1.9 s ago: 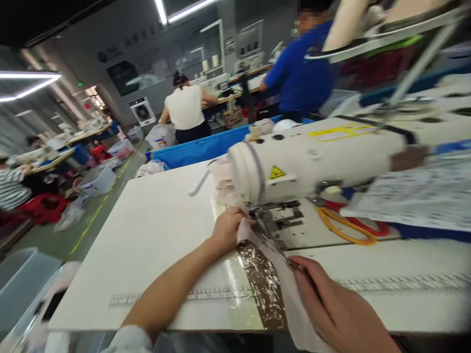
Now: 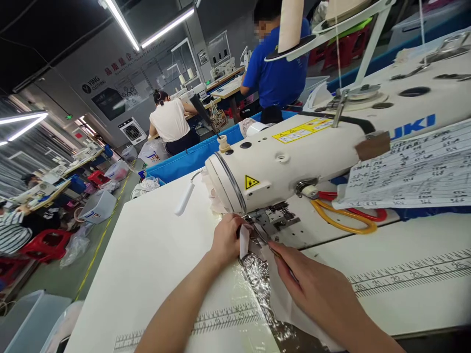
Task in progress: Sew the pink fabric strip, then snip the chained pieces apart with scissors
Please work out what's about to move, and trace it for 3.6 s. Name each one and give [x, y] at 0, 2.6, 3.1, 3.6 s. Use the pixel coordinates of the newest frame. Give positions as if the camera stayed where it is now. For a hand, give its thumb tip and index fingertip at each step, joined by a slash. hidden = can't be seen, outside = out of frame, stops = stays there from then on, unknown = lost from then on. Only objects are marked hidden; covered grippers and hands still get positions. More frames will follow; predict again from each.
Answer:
pink fabric strip: [263, 255] [286, 275] [278, 272] [274, 263]
metal tweezers: [283, 263] hidden [326, 315] [311, 293]
left hand: [247, 227]/[248, 228] [252, 252]/[257, 232] [244, 245]/[257, 234] [244, 241]/[256, 233]

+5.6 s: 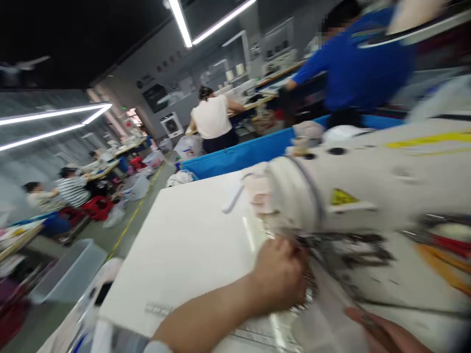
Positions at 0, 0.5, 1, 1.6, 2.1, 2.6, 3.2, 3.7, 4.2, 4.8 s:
pink fabric strip: [320, 294] [316, 298] [312, 302] [314, 298] [309, 295] [311, 296] [312, 296] [312, 299] stops
metal tweezers: hidden hidden [388, 340] [356, 304] [349, 297] [352, 296] [351, 295] [347, 293] [349, 293] hidden

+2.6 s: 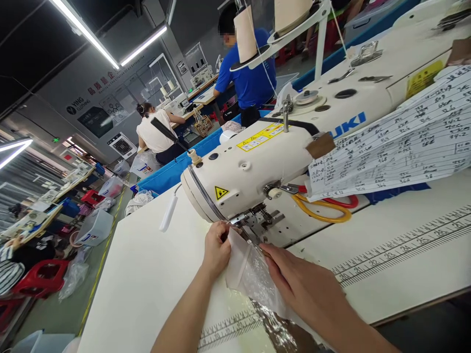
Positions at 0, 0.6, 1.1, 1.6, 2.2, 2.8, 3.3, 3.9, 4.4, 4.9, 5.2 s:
pink fabric strip: [247, 267] [248, 266] [249, 269] [249, 268] [249, 270] [273, 299] [276, 301] [278, 299] [275, 296] [262, 275] [256, 275]
metal tweezers: [265, 253] [264, 253] [264, 252] [264, 251] hidden hidden [309, 314] [292, 292] [281, 285] [267, 271] [272, 276]
left hand: [233, 233]/[238, 236] [233, 233]/[237, 235] [233, 236]/[238, 232] [236, 231]/[236, 236] [232, 235]/[242, 235] [245, 258]/[250, 240] [244, 260]/[246, 236] [249, 264]/[249, 240] [253, 270]/[253, 243] [245, 258]/[246, 237] [236, 253]/[240, 232]

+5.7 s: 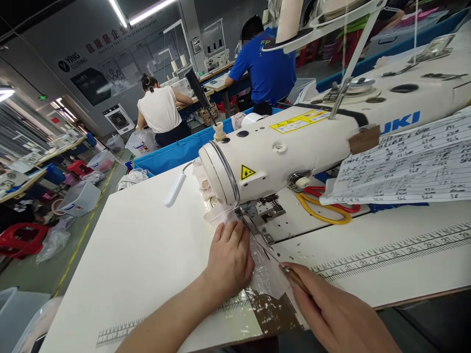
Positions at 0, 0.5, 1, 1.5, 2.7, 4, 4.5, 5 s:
pink fabric strip: [262, 263] [223, 217] [220, 212] [215, 206] [211, 197] [206, 182] [208, 182] [212, 182]
red and yellow scissors: [322, 204] [322, 204] [322, 204] [322, 204] [322, 204] [322, 204] [305, 207] [290, 209]
metal tweezers: [287, 271] [304, 269] [306, 270] [309, 271] [248, 246] [292, 198] hidden hidden
left hand: [250, 250]/[251, 229] [253, 255]/[252, 234] [252, 256]/[251, 234] [254, 256]/[250, 233] [239, 238]/[241, 225] [223, 204]/[228, 201] [221, 200]/[225, 196] [221, 197]/[225, 195]
right hand: [295, 281]/[280, 267] [306, 279]/[294, 268] [305, 280]/[294, 268] [303, 279]/[294, 265] [254, 257]/[248, 246] [303, 215]/[287, 204] unknown

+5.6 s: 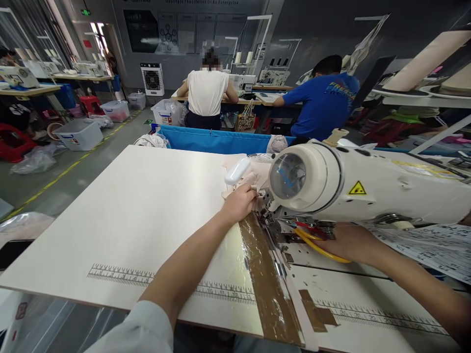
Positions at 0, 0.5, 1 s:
red and yellow scissors: [312, 236] [316, 243] [321, 251]
left hand: [254, 197]/[257, 199] [255, 198]/[259, 199] [240, 193]/[245, 190]

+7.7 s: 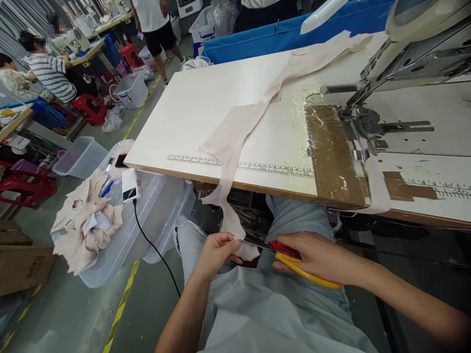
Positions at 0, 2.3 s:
pink fabric strip: [232, 142] [214, 140]
left hand: [245, 239]/[243, 247] [204, 189]/[202, 195]

